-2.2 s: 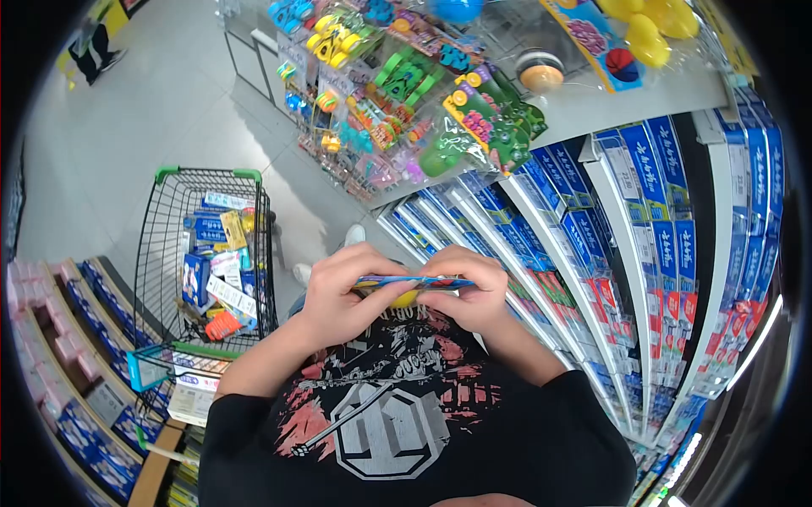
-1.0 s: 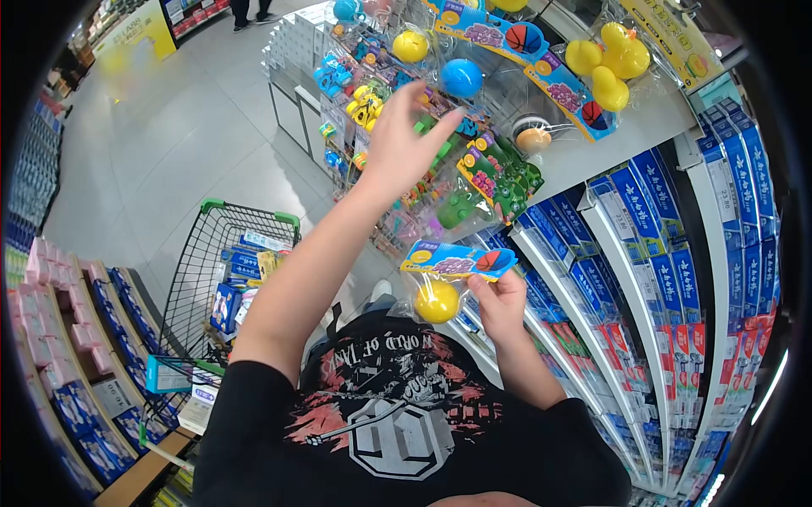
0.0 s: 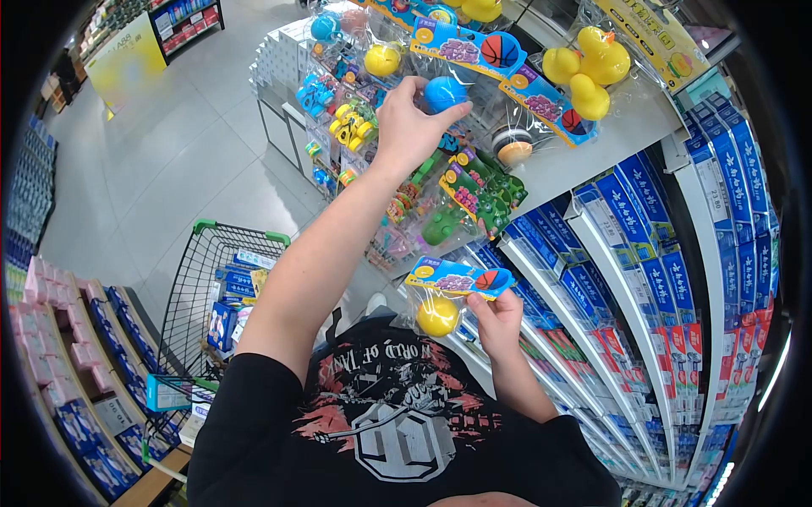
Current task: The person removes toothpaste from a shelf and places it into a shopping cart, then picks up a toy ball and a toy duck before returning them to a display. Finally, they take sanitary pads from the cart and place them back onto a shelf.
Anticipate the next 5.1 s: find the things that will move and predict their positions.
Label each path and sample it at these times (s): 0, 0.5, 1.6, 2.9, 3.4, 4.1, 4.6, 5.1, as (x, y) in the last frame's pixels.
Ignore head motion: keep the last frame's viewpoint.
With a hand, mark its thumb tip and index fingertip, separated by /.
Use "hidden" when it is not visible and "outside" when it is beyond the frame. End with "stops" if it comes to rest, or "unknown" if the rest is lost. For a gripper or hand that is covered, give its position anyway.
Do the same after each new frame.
packaged yellow toy ball: (445, 299) (447, 299) (436, 97) (440, 76) (442, 88) (451, 84) (446, 82) (440, 86)
packaged blue toy ball: (449, 86) (425, 94) (431, 85) hidden hidden hidden hidden hidden
left hand: (467, 111)/(428, 92) (403, 84)/(441, 91) (444, 125)/(412, 84) (434, 119)/(411, 86) (417, 121)/(398, 87) (363, 78)/(352, 76) (384, 64)/(351, 67) (290, 266)/(287, 267)
right hand: (467, 301)/(471, 278) (469, 299)/(473, 279) (478, 84)/(467, 81) (473, 63)/(467, 71) (468, 71)/(467, 78) (481, 69)/(483, 71) (472, 84)/(497, 73) (447, 210)/(449, 206)

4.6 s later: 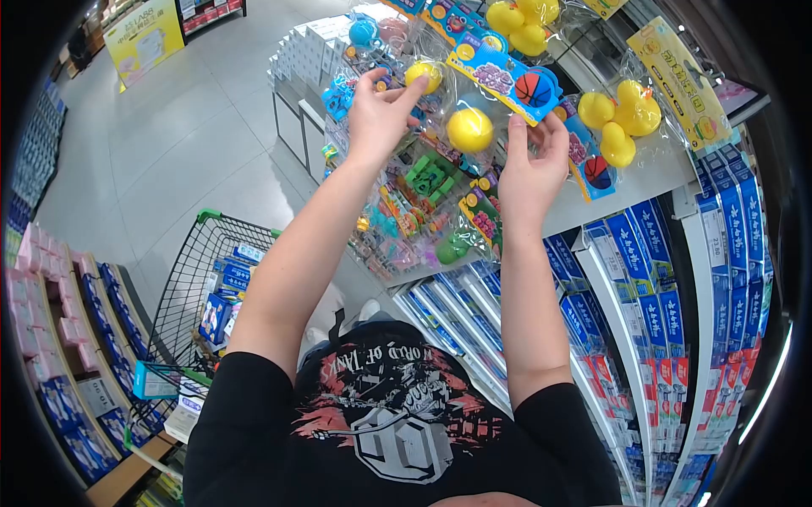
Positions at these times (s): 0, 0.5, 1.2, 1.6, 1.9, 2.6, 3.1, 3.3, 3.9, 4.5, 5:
bag of yellow rubber ducks: (261, 284) (261, 284) (261, 284) (261, 284) (261, 284) (271, 285) (241, 284) (238, 290) (243, 294) (248, 296) (261, 298)
left hand: (426, 82)/(389, 78) (298, 269)/(294, 269) (273, 355)/(275, 357) (261, 349)/(267, 359) (280, 313)/(275, 313) (294, 295)/(284, 286) (260, 306)/(251, 301) (257, 309)/(246, 304) (254, 307)/(237, 308) (257, 306)/(236, 313) (263, 304)/(248, 308)
right hand: (514, 118)/(536, 109) (472, 236)/(475, 233) (404, 325)/(404, 323) (420, 343)/(426, 338) (457, 358)/(453, 354) (473, 393)/(470, 392) (473, 367)/(469, 365) (466, 359)/(461, 357) (458, 368)/(460, 369) (454, 346)/(455, 346) (456, 350)/(457, 351)

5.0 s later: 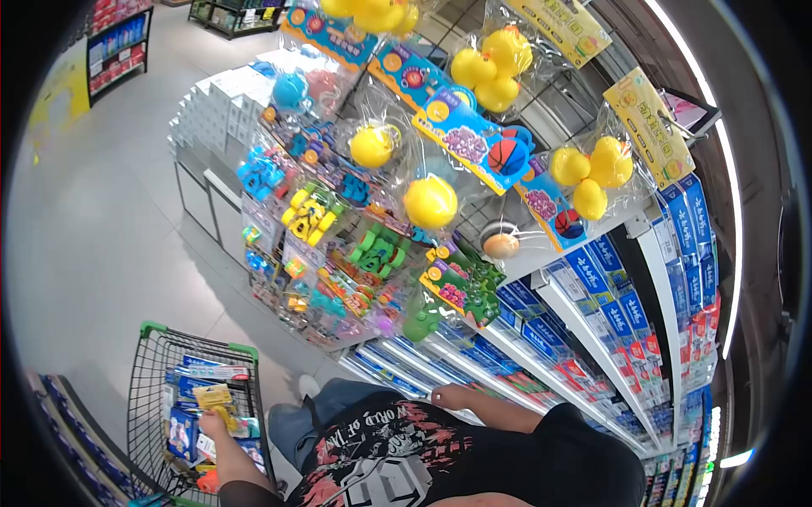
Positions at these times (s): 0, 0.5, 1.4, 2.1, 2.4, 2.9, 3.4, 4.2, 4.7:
bag of yellow rubber ducks: (217, 406) (215, 406) (328, 233) (503, 137) (611, 61) (583, 30) (566, 42) (563, 51) hidden
left hand: (219, 409)/(206, 416) (232, 416)/(205, 423) (360, 290)/(316, 248) (496, 214)/(456, 155) (597, 96)/outside (575, 55)/outside (562, 61)/outside (524, 67)/outside (229, 379)/(225, 380)
right hand: (433, 403)/(433, 403) (421, 396)/(421, 395) (495, 332)/(498, 299) (510, 292)/(539, 203) (581, 223)/(632, 127) (588, 154)/(619, 80) (563, 154)/(586, 81) (576, 241)/(602, 184) (417, 406)/(413, 409)

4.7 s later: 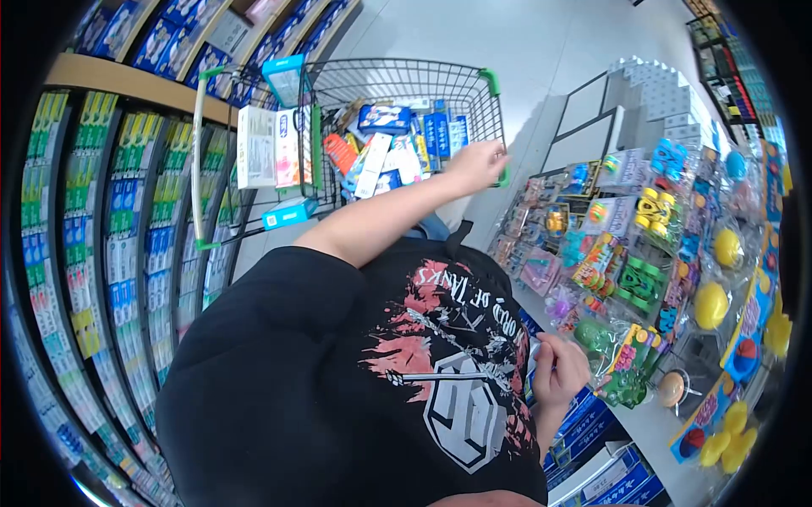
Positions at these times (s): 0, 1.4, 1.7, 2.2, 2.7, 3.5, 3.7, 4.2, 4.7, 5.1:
blue sanitary pad pack: (384, 119) (384, 119) (385, 113) (387, 97) (370, 73) (370, 73) (370, 73) (414, 123) (428, 171) (428, 171)
orange toothbrush pack: (340, 153) (340, 153) (340, 153) (340, 153) (340, 153) (340, 153) (340, 153) (340, 153) (340, 153) (382, 134)
colorful cartoon toothbrush pack: hidden hidden hidden (364, 134) (359, 129) (365, 126) (383, 112) (371, 99) (373, 94) (383, 87)
left hand: (506, 159)/(500, 155) (372, 148)/(360, 146) (382, 122)/(365, 122) (434, 158)/(427, 138) (379, 128)/(362, 131) (375, 151)/(349, 149) (395, 154)/(387, 138) (412, 142)/(401, 124) (397, 142)/(380, 134) (381, 144)/(375, 147)
right hand: (548, 340)/(543, 337) (465, 354)/(462, 355) (469, 365)/(465, 365) (482, 353)/(477, 355) (485, 350)/(481, 353) (484, 352)/(485, 355) (485, 351)/(484, 353) (479, 349)/(478, 350) (465, 327)/(461, 333) (459, 325)/(456, 328)

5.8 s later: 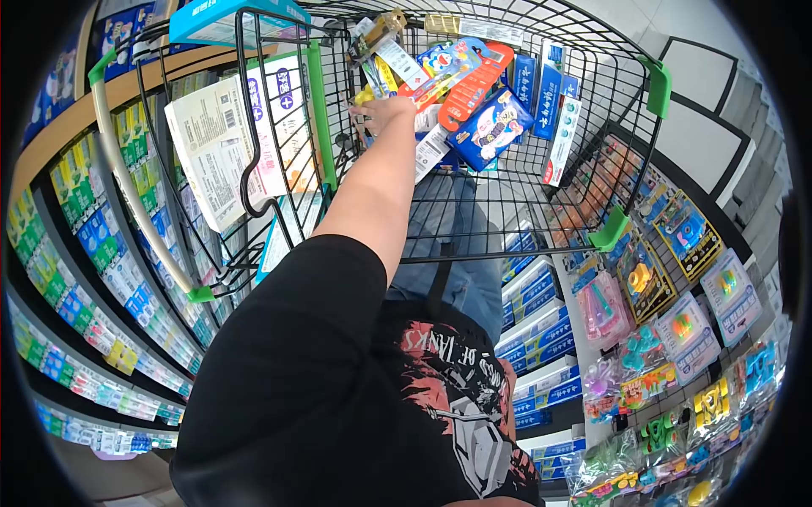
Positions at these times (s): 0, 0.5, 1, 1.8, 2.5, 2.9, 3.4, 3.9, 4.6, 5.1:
bag of yellow rubber ducks: (370, 89) (373, 93) (387, 79) (390, 97) (528, 345) (528, 317) (521, 310) (520, 309) (559, 326) (631, 414)
packaged yellow toy car: hidden hidden hidden hidden hidden hidden (383, 77) (388, 80) (408, 68) (539, 225)
left hand: (391, 102)/(366, 104) (377, 101)/(376, 115) (403, 85)/(390, 88) (387, 106)/(381, 109) (547, 292)/(552, 285) (414, 85)/(407, 80) (420, 87)/(407, 73) (425, 87)/(405, 72) (433, 86)/(405, 75) (503, 266)/(516, 221)
right hand: (496, 361)/(491, 363) (495, 359)/(487, 363) (496, 365)/(492, 365) (505, 364)/(502, 363) (578, 315)/(591, 278) (570, 317)/(571, 291) (556, 313)/(553, 290) (553, 312)/(550, 290) (587, 335)/(579, 309) (612, 417)/(631, 387)

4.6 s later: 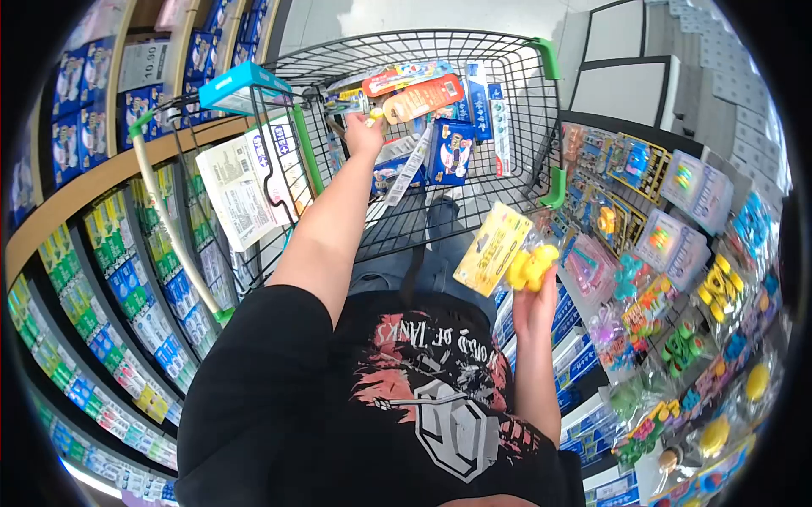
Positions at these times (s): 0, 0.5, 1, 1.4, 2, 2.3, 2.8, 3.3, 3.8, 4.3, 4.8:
bag of yellow rubber ducks: (513, 256) (585, 266) (624, 361) (603, 406) outside hidden hidden hidden hidden hidden hidden
packaged yellow toy car: (360, 112) (432, 160) (581, 308) (647, 353) (651, 418) (646, 431) (630, 395) (638, 431) (624, 445) (613, 410) (637, 340)
left hand: (381, 120)/(360, 118) (417, 192)/(422, 166) (553, 340)/(594, 308) (588, 391)/(588, 383) (600, 432)/(636, 426) (612, 449)/(684, 404) (608, 414)/(643, 372) (623, 443)/(640, 415) (597, 469)/(629, 442) (578, 416)/(611, 381) (581, 353)/(599, 316)
right hand: (554, 267)/(540, 250) (595, 318)/(602, 284) (592, 411)/(625, 388) (559, 443)/(588, 422) outside unknown

